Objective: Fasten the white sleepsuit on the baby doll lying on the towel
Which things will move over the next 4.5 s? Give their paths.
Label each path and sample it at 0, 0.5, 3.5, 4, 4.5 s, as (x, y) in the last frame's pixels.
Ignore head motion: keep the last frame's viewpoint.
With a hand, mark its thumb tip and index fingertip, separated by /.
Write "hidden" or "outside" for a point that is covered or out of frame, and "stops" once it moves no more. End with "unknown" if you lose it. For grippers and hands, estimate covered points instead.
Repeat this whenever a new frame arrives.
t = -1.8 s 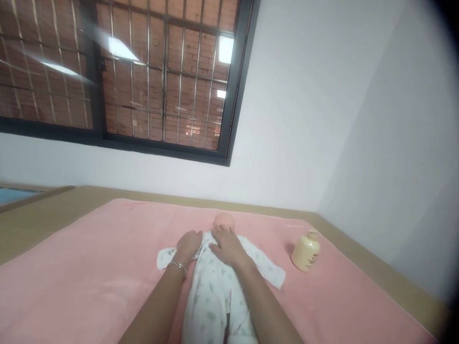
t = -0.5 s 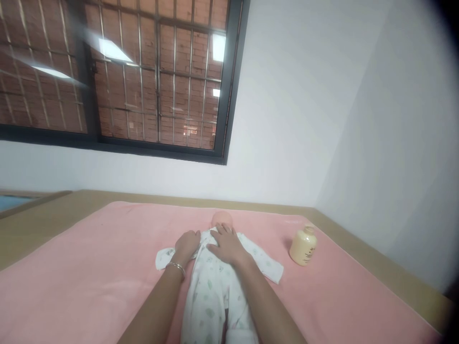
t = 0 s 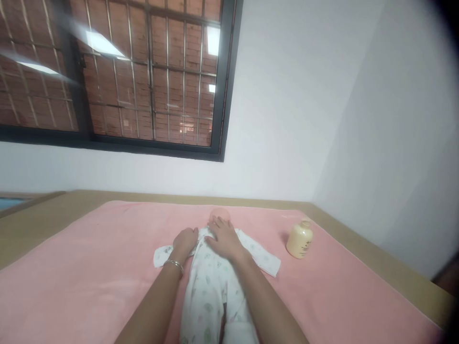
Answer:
baby doll in white sleepsuit: (214, 272) (211, 262) stops
left hand: (197, 228)/(194, 236) (221, 211)/(223, 213) (237, 234)/(241, 217) (230, 220)/(215, 192) (247, 233)/(238, 202)
right hand: (207, 239)/(208, 226) (244, 211)/(244, 198) (255, 220)/(231, 201) (251, 219)/(219, 204) (246, 217)/(217, 203)

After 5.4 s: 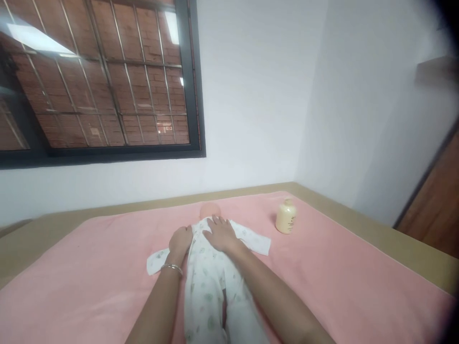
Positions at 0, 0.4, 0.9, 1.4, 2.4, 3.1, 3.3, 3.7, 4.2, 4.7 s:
right hand: (204, 233)/(206, 221) (206, 231)/(208, 220) (199, 241)/(206, 223) (202, 240)/(210, 223) (198, 244)/(203, 227) (204, 237)/(209, 222) (200, 240)/(196, 231) (193, 244)/(194, 228) (201, 233)/(204, 222) (211, 223)/(215, 220)

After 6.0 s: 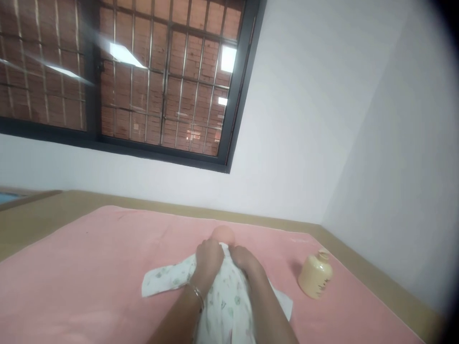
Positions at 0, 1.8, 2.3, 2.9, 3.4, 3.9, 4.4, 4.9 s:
baby doll in white sleepsuit: (224, 291) (222, 293) (220, 294) (220, 294) (222, 298) stops

